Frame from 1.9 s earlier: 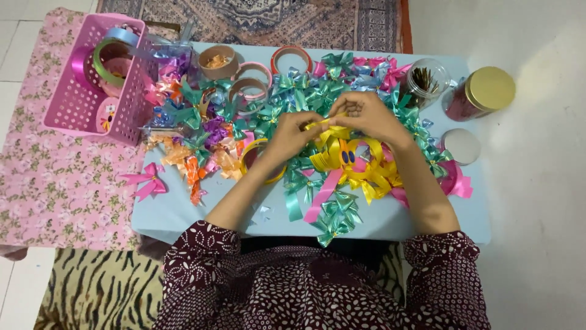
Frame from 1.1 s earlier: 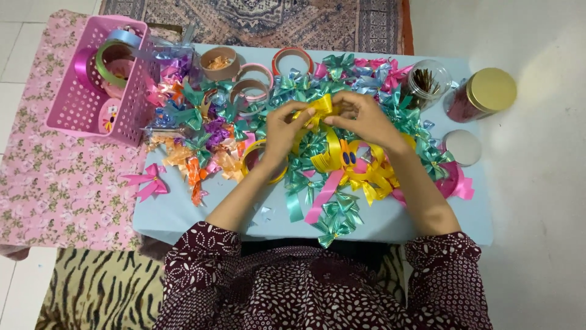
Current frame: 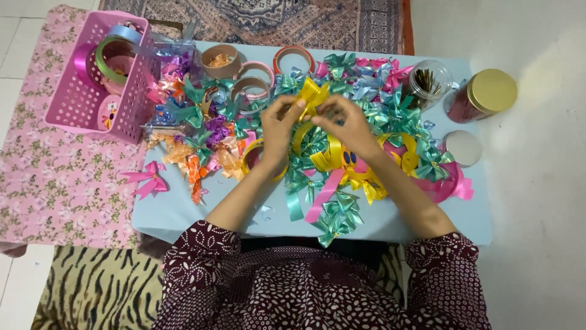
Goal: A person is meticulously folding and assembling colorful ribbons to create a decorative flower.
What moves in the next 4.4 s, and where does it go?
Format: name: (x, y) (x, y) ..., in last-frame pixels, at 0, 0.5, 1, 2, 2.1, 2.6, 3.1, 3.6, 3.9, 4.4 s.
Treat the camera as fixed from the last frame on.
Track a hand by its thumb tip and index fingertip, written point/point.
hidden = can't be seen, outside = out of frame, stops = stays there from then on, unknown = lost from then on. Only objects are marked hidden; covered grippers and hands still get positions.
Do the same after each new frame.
yellow ribbon bow: (311, 97) (314, 99) (326, 113) (328, 116) stops
thin metallic twist tie: hidden hidden hidden hidden hidden hidden hidden (440, 65) (431, 53) (328, 99)
left hand: (303, 102)/(304, 102) (305, 105)/(303, 104) (322, 119)/(320, 115) (320, 121)/(320, 124) (320, 122)/(320, 123) (319, 120)/(319, 124) (320, 121)/(321, 123) (320, 120)/(321, 123) (320, 117)/(323, 116) (322, 116)/(321, 111)
right hand: (312, 120)/(319, 109) (317, 123)/(317, 124) (330, 108)/(334, 100) (444, 68)/(443, 68) (445, 70)/(445, 71) (423, 87)/(432, 81) (434, 81)/(437, 83) (458, 56)/(457, 57) (448, 45)/(448, 46) (348, 87)/(346, 86)

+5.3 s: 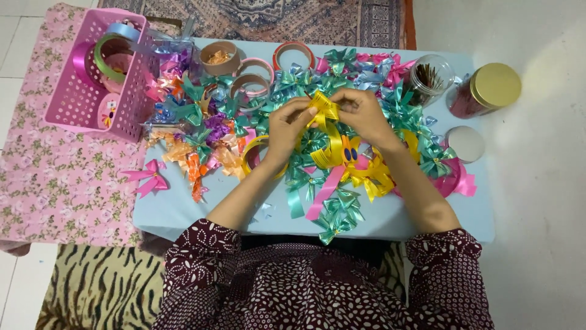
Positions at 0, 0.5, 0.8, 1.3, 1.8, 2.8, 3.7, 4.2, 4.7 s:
yellow ribbon bow: (323, 108) (323, 108) (320, 99) (309, 92) (310, 93) (321, 103) (317, 97) (312, 95) (316, 102)
thin metallic twist tie: hidden hidden hidden (335, 103) (319, 99) (314, 106) (311, 101) (305, 99) hidden
left hand: (316, 108)/(317, 104) (315, 107)/(317, 104) (309, 103)/(311, 100) (299, 96)/(300, 93) (300, 97)/(301, 95) (314, 108)/(313, 103) (307, 102)/(307, 99) (304, 99)/(304, 96) (309, 104)/(308, 98)
right hand: (334, 115)/(330, 102) (323, 115)/(325, 103) (341, 94)/(338, 88) (338, 102)/(337, 95) (326, 106)/(323, 101) (317, 112)/(320, 104) (321, 110)/(323, 105) (321, 106)/(327, 94) (321, 108)/(324, 102)

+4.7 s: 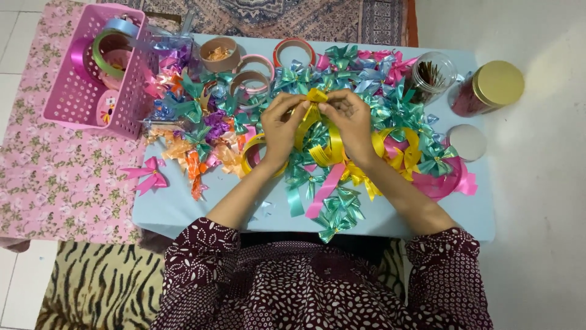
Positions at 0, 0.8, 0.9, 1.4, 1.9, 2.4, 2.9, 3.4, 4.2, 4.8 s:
left hand: (307, 101)/(307, 96) (312, 103)/(314, 98) (312, 104)/(314, 99) (313, 105)/(312, 101) (315, 107)/(302, 89) (313, 106)/(311, 105) (310, 105)/(308, 102) (311, 104)/(308, 101) (309, 101)/(309, 103) (313, 109)/(312, 109)
right hand: (320, 105)/(324, 99) (318, 111)/(321, 108) (317, 111)/(319, 107) (319, 110)/(322, 108) (321, 109)/(324, 109) (319, 109)/(322, 107) (320, 113)/(327, 103) (322, 112)/(336, 116) (322, 107)/(337, 110) (318, 112)/(320, 89)

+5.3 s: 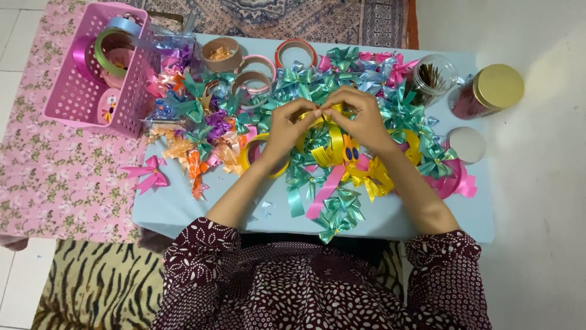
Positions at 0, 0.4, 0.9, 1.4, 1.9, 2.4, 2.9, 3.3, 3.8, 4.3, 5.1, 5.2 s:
yellow ribbon bow: (322, 114) (321, 117) (320, 119) (325, 120) (320, 127) (319, 117) stops
right hand: (327, 111)/(324, 110) (326, 112)/(323, 111) (327, 113)/(321, 113) (322, 128)/(323, 117) (321, 133)/(323, 130) (323, 120)/(327, 121) stops

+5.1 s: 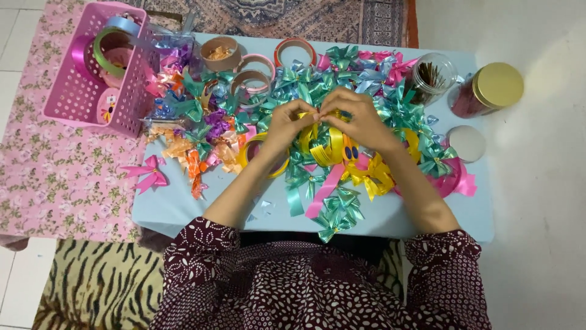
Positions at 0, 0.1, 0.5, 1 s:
yellow ribbon bow: (319, 118) (318, 120) (321, 121) (330, 126)
left hand: (319, 117)/(317, 114) (318, 118)/(318, 115) (324, 121)/(322, 118) (324, 120)/(327, 122)

